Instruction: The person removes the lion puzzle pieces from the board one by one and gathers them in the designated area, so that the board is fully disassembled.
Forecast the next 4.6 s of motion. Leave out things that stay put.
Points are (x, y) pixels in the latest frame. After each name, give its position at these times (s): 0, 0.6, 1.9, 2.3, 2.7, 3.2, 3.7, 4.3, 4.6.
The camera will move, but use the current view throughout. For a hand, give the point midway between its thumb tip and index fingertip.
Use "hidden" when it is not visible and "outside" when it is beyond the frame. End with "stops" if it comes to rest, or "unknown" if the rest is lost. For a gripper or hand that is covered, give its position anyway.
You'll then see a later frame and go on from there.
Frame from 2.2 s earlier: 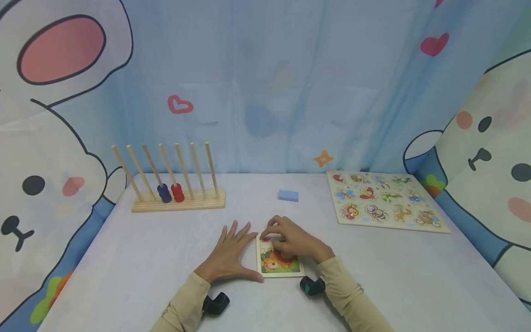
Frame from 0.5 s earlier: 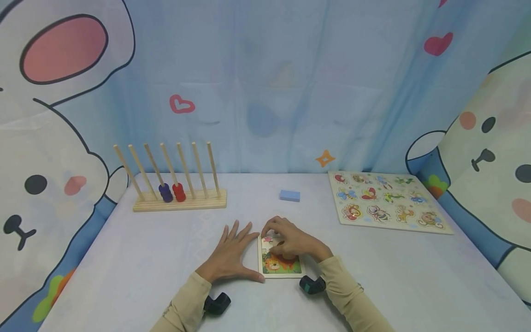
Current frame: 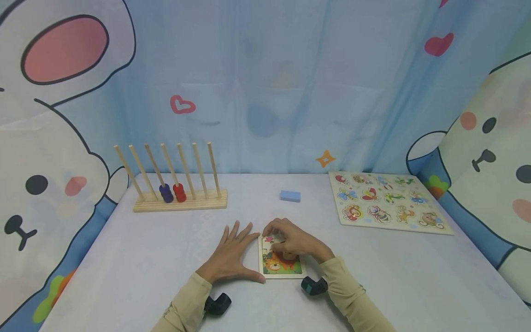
cream jigsaw piece with red logo: (269, 241) (269, 240) (273, 236) (288, 234) (306, 237) (314, 240) (313, 241) (314, 242) hidden
right hand: (283, 240) (282, 237) (287, 229) (303, 228) (321, 231) (329, 233) (328, 234) (328, 232) (309, 229)

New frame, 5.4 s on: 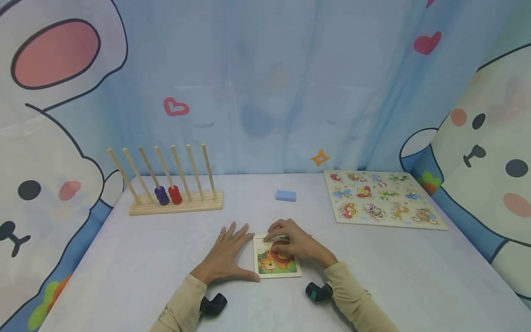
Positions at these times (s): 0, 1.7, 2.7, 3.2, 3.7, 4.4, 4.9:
cream jigsaw piece with brown mane patch: (274, 242) (274, 242) (274, 240) (276, 236) (293, 225) (322, 229) (327, 234)
right hand: (283, 243) (284, 243) (287, 240) (290, 234) (307, 224) (334, 229) (340, 232)

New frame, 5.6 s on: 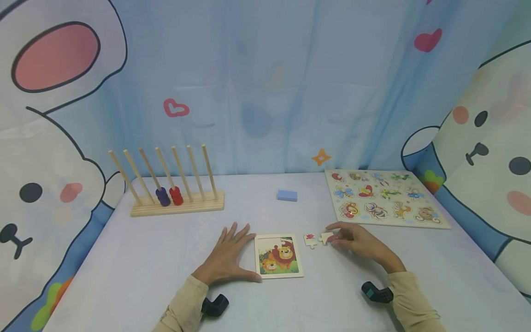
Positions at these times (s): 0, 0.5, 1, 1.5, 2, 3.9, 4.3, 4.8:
right hand: (341, 234) (342, 235) (342, 236) (343, 234) (325, 223) (300, 248) (300, 247) (300, 242)

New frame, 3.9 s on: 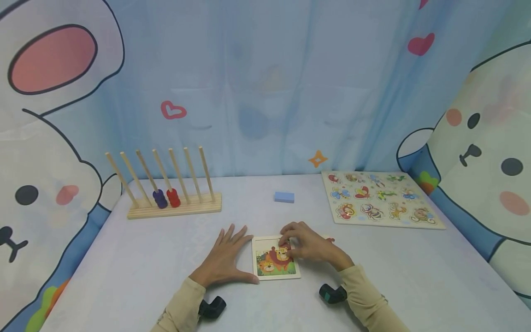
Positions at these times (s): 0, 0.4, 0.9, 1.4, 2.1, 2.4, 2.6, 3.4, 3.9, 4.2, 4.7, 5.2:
jigsaw piece with mane and dark leaves: (285, 243) (284, 244) (285, 243) (285, 243) (292, 236) (308, 232) (319, 232) (341, 235) (343, 240) stops
right hand: (297, 249) (297, 248) (297, 243) (297, 241) (304, 234) (319, 230) (329, 230) (354, 231) (356, 236) (355, 236) (355, 232) (329, 223)

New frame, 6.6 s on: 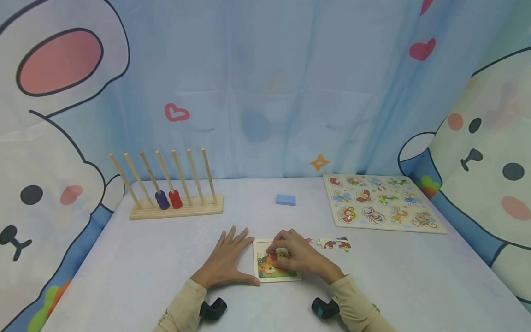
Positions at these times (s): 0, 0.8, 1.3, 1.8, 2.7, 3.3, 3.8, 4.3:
jigsaw piece with orange lion cub: (264, 259) (264, 259) (264, 258) (264, 258) (264, 257) (272, 255) (291, 250) (305, 255)
right hand: (284, 256) (284, 255) (284, 255) (284, 254) (283, 253) (290, 249) (308, 246) (324, 251)

